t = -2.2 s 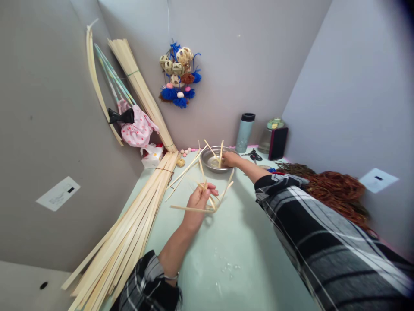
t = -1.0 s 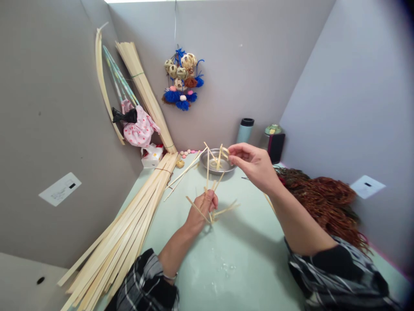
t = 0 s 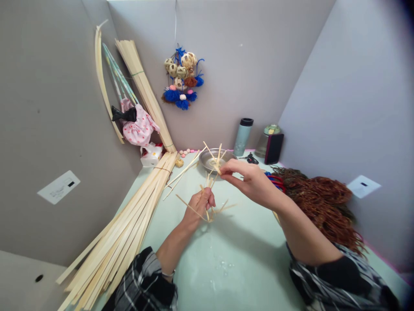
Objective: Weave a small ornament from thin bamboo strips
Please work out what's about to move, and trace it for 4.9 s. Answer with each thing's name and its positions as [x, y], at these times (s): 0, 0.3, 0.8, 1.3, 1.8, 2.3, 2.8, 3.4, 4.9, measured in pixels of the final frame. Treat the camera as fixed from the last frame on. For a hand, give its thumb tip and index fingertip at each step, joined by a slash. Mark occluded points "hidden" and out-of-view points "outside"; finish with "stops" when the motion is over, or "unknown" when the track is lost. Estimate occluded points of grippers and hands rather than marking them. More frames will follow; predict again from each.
partly woven bamboo strip ornament: [207, 195] [206, 192] [205, 192] [203, 191] [203, 192] [206, 193] [212, 196] [215, 193] [213, 187]
left hand: [210, 186]/[211, 206] [209, 186]/[211, 206] [209, 187]/[212, 206] [206, 185]/[210, 204] [209, 186]/[209, 206] [212, 190]/[211, 205] [220, 195]/[219, 203] [223, 198]/[216, 180] [214, 195]/[212, 179]
right hand: [222, 175]/[220, 178] [215, 179]/[208, 177] [213, 176]/[205, 174] [210, 184]/[200, 182] [209, 191]/[196, 193] [209, 193]/[205, 174] [207, 192]/[211, 192] [211, 185]/[214, 185] [225, 190]/[224, 186]

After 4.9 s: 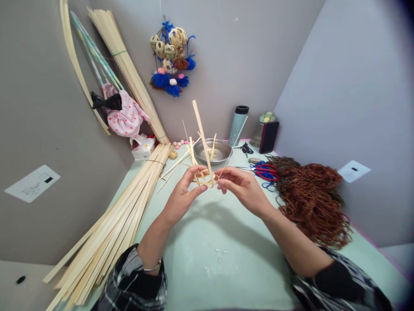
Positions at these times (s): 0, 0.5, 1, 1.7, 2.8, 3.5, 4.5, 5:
partly woven bamboo strip ornament: [206, 177] [210, 185] [210, 185] [210, 187] [212, 185] [217, 191] [215, 184] [215, 178]
left hand: [207, 185]/[205, 169] [217, 193]/[216, 177] [215, 197]/[208, 181] [217, 197]/[211, 182] [215, 191]/[206, 180] [209, 194]/[208, 185] [212, 191]/[205, 182] [215, 191]/[206, 174]
right hand: [218, 180]/[217, 176] [218, 186]/[212, 175] [217, 190]/[214, 181] [215, 193]/[216, 184] [217, 191]/[217, 183] [225, 194]/[222, 186] [217, 196]/[217, 181] [218, 187]/[213, 178]

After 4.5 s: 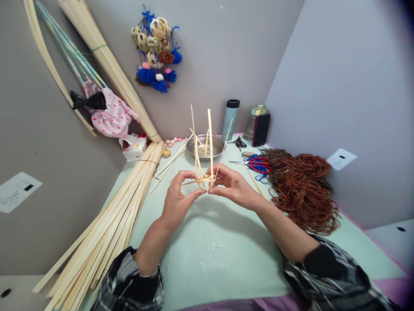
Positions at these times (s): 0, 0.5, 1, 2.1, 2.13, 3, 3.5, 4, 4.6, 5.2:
left hand: [204, 188]/[196, 179] [206, 187]/[197, 171] [204, 184]/[200, 177] [201, 190]/[200, 178] [201, 191]/[201, 179] [207, 198]/[207, 178] [207, 198]/[205, 181] [206, 187]/[202, 179] [204, 185]/[200, 177] [206, 189]/[204, 180]
right hand: [208, 193]/[207, 177] [209, 183]/[204, 174] [209, 185]/[198, 171] [213, 189]/[211, 170] [213, 189]/[212, 171] [212, 193]/[206, 172] [212, 198]/[209, 175] [207, 192]/[208, 175] stops

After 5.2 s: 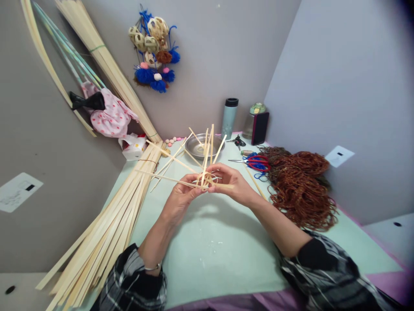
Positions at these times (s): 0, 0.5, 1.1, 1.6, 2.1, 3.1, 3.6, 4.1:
partly woven bamboo strip ornament: [206, 181] [206, 184] [205, 182] [206, 183] [206, 183] [197, 176] [202, 177] [205, 172]
left hand: [204, 188]/[203, 179] [202, 190]/[201, 185] [203, 186]/[200, 183] [204, 186]/[202, 183] [204, 189]/[202, 185] [201, 181]/[196, 172] [202, 182]/[201, 175] [204, 183]/[198, 170]
right hand: [208, 192]/[207, 174] [214, 191]/[206, 177] [211, 185]/[208, 177] [210, 193]/[209, 178] [209, 194]/[207, 178] [205, 186]/[196, 172] [203, 186]/[204, 172] [206, 182]/[208, 170]

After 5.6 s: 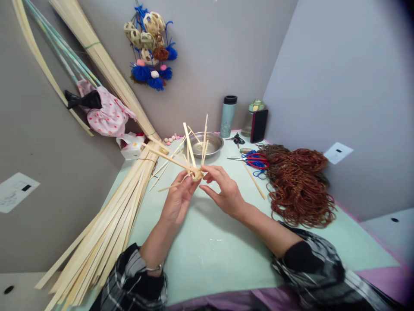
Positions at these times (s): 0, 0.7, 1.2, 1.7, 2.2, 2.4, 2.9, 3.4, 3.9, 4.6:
partly woven bamboo strip ornament: [196, 174] [201, 172] [198, 176] [196, 177] [181, 172] [193, 175] [199, 180] [199, 177] stops
left hand: [192, 176]/[192, 171] [191, 175]/[194, 179] [193, 178]/[189, 175] [194, 179]/[192, 171] [181, 171]/[180, 169] [188, 174]/[191, 170] [193, 177]/[190, 175] [197, 181]/[192, 171] stops
right hand: [203, 185]/[201, 172] [207, 177]/[208, 169] [202, 181]/[205, 181] [201, 183]/[200, 177] [202, 184]/[201, 181] [200, 183]/[201, 169] [201, 185]/[199, 176] stops

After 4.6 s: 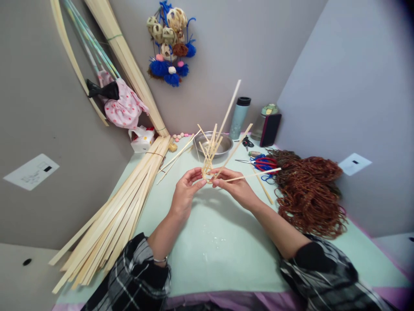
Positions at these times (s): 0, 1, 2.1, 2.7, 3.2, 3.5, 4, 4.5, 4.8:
left hand: [208, 180]/[202, 170] [213, 185]/[204, 176] [216, 186]/[207, 174] [210, 180]/[200, 168] [212, 183]/[202, 174] [213, 184]/[201, 178] [210, 181]/[196, 171] [208, 180]/[206, 181] [207, 178]/[202, 173]
right hand: [213, 181]/[209, 175] [211, 178]/[213, 183] [212, 178]/[213, 179] [215, 179]/[213, 168] [211, 183]/[212, 172] [212, 182]/[211, 177] [213, 178]/[207, 176] stops

